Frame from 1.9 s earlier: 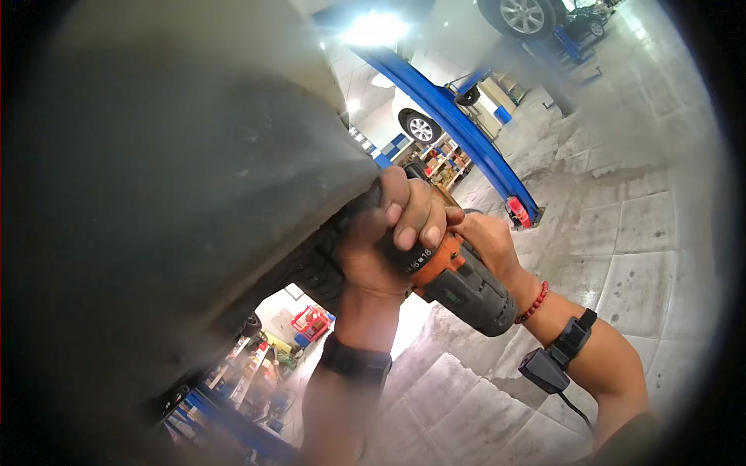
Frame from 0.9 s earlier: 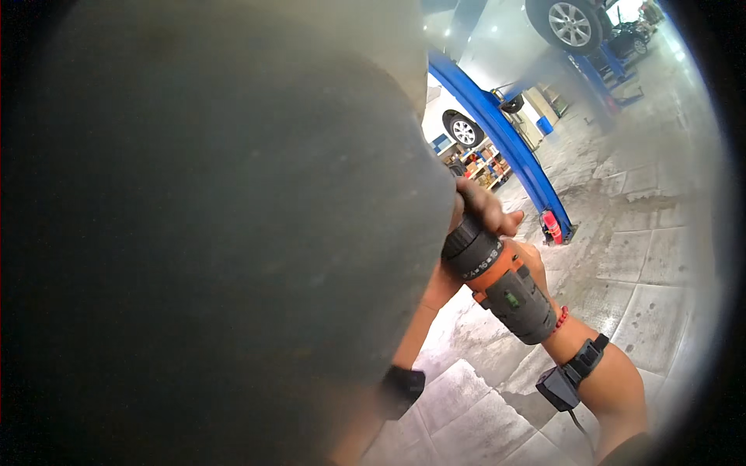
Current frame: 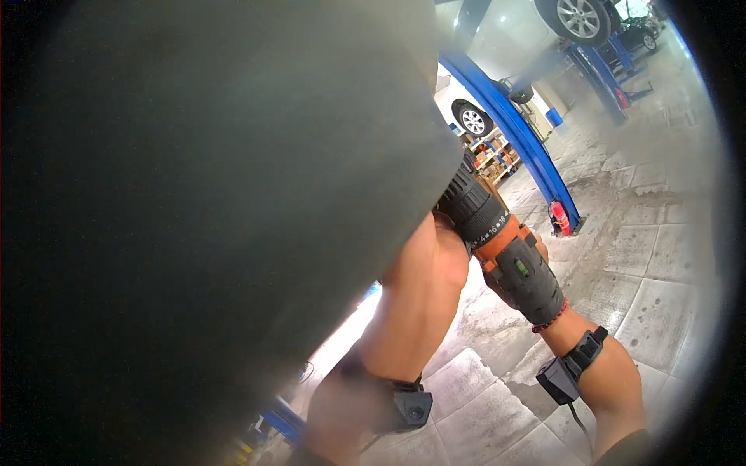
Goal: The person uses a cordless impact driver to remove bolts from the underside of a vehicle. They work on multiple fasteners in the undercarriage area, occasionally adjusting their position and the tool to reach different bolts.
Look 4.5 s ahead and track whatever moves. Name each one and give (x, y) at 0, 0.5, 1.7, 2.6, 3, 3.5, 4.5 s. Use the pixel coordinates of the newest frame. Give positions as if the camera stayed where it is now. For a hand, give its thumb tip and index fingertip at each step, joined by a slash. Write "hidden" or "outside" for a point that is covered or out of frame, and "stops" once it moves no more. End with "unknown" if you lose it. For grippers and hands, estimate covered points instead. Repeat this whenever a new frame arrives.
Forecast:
orange and black cordless driver: (501, 243) (516, 237) (528, 243) (530, 247) (530, 245) (534, 264) (549, 337)
left hand: (417, 147)/(427, 135) (428, 157)/(434, 141) (440, 155)/(443, 148) (448, 142)/(450, 136) (447, 130)/(451, 130) (432, 131)/(450, 139) (415, 225)/(418, 213)
right hand: (475, 268)/(484, 248) (488, 261)/(496, 234) (489, 269)/(498, 235) (495, 265)/(503, 243) (495, 272)/(499, 249) (493, 281)/(504, 253) (483, 362)/(503, 335)

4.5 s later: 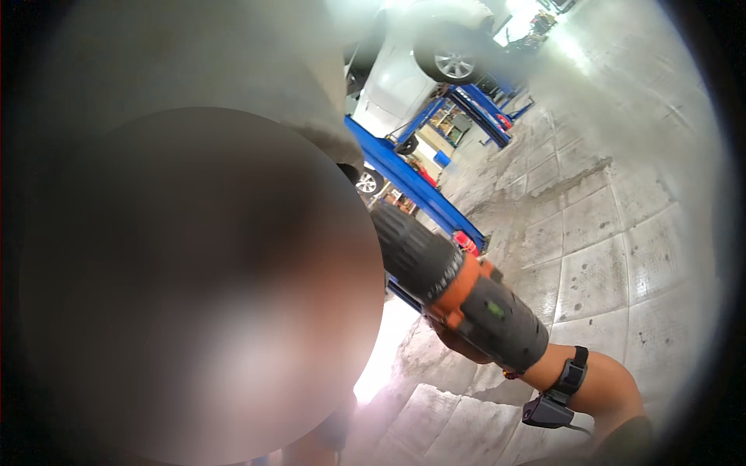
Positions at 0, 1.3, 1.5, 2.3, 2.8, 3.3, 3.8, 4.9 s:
orange and black cordless driver: (464, 291) (454, 278) (453, 277) (453, 283) (452, 267) (451, 276) (455, 272) (434, 380)
left hand: (323, 236)/(324, 225) (323, 200)/(308, 183) (323, 201)/(309, 184) (326, 197)/(321, 175) (407, 151)/(414, 173) (384, 189)/(395, 209) (400, 169)/(399, 174) (296, 284)/(358, 298)
right hand: (420, 334)/(425, 306) (439, 326)/(382, 319) (435, 325)/(383, 319) (428, 331)/(379, 319) (415, 313)/(404, 307) (409, 312)/(420, 277) (450, 254)/(446, 223) (387, 431)/(394, 367)

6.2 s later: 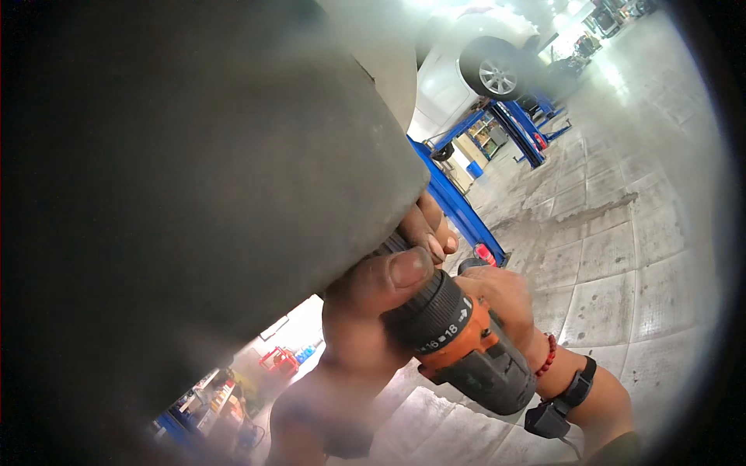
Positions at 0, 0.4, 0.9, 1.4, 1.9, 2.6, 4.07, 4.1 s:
orange and black cordless driver: (464, 341) (477, 334) (473, 335) (478, 335) (480, 327) (482, 339) (469, 286) (468, 286)
left hand: (402, 268)/(426, 254) (473, 214)/(467, 211) (401, 334)/(413, 302) (284, 245)/(346, 206) (306, 219)/(386, 185) (297, 218)/(344, 192) (361, 197)/(365, 209) (361, 198)/(364, 210)
right hand: (443, 327)/(446, 293) (466, 318)/(465, 285) (491, 303)/(490, 267) (463, 331)/(465, 296) (444, 366)/(465, 314) (449, 379)/(461, 322) (436, 315)/(437, 294) (435, 315)/(435, 294)

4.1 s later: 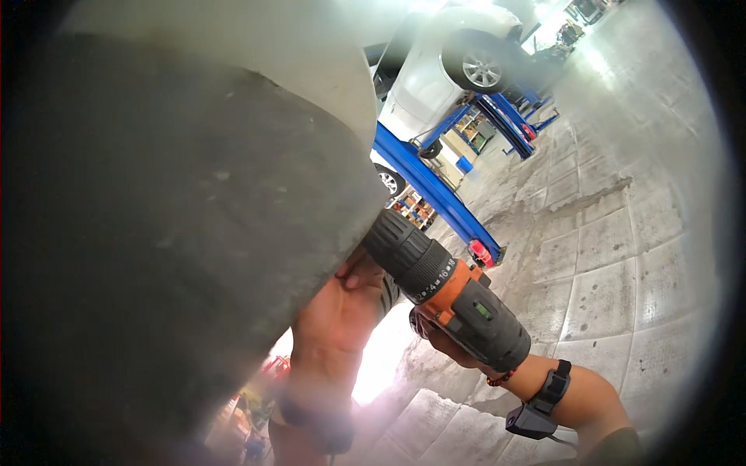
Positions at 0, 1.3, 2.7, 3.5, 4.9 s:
orange and black cordless driver: (451, 297) (457, 292) (481, 293) (455, 341) (514, 399)
left hand: (318, 216)/(323, 229) (316, 210)/(325, 224) (327, 177)/(360, 166) (329, 239)/(342, 250) (322, 330)/(334, 336)
right hand: (417, 330)/(415, 308) (412, 325)/(416, 303) (437, 330)/(435, 312) (430, 367)/(435, 345) (481, 419)/(483, 396)

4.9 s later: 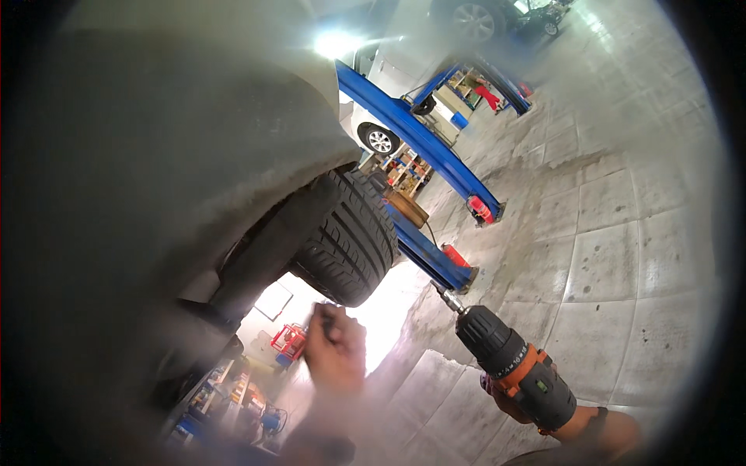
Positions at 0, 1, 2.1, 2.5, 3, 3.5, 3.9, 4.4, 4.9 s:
orange and black cordless driver: (519, 373) outside hidden hidden hidden hidden hidden hidden hidden
left hand: (315, 307)/(327, 314) outside unknown
right hand: (485, 393)/(487, 368) outside unknown

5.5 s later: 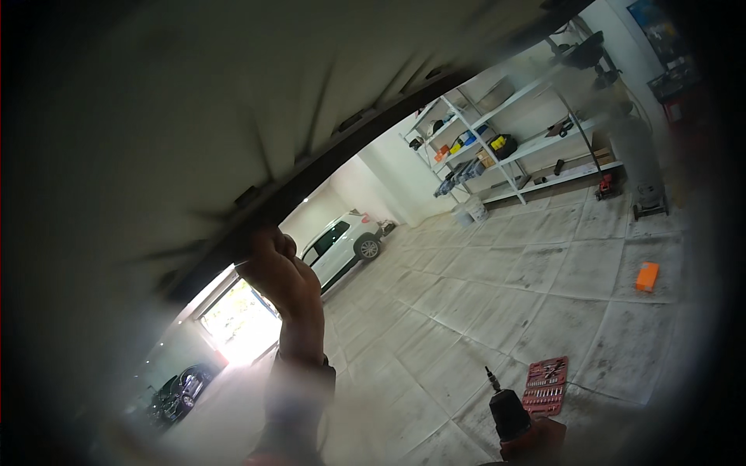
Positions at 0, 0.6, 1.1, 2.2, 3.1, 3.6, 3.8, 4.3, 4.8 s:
orange and black cordless driver: (513, 428) (515, 421) (522, 428) (576, 345) (637, 179) (592, 84) (590, 84) (590, 86) (583, 90)
left hand: (270, 229)/(269, 252) (270, 224)/(271, 251) (368, 272)/(377, 264) (577, 268)/(584, 281) (631, 141)/(627, 146) (581, 40)/(577, 55) (578, 40)/(576, 54) (581, 42)/(576, 56) (615, 117)/(596, 110)
right hand: (516, 432)/(519, 440) (511, 438)/(517, 445) (518, 446)/(524, 453) (570, 368)/(578, 360) (648, 184)/(641, 163) (608, 92)/(604, 72) (605, 90)/(602, 71) (601, 93)/(597, 72) (601, 94)/(594, 69)

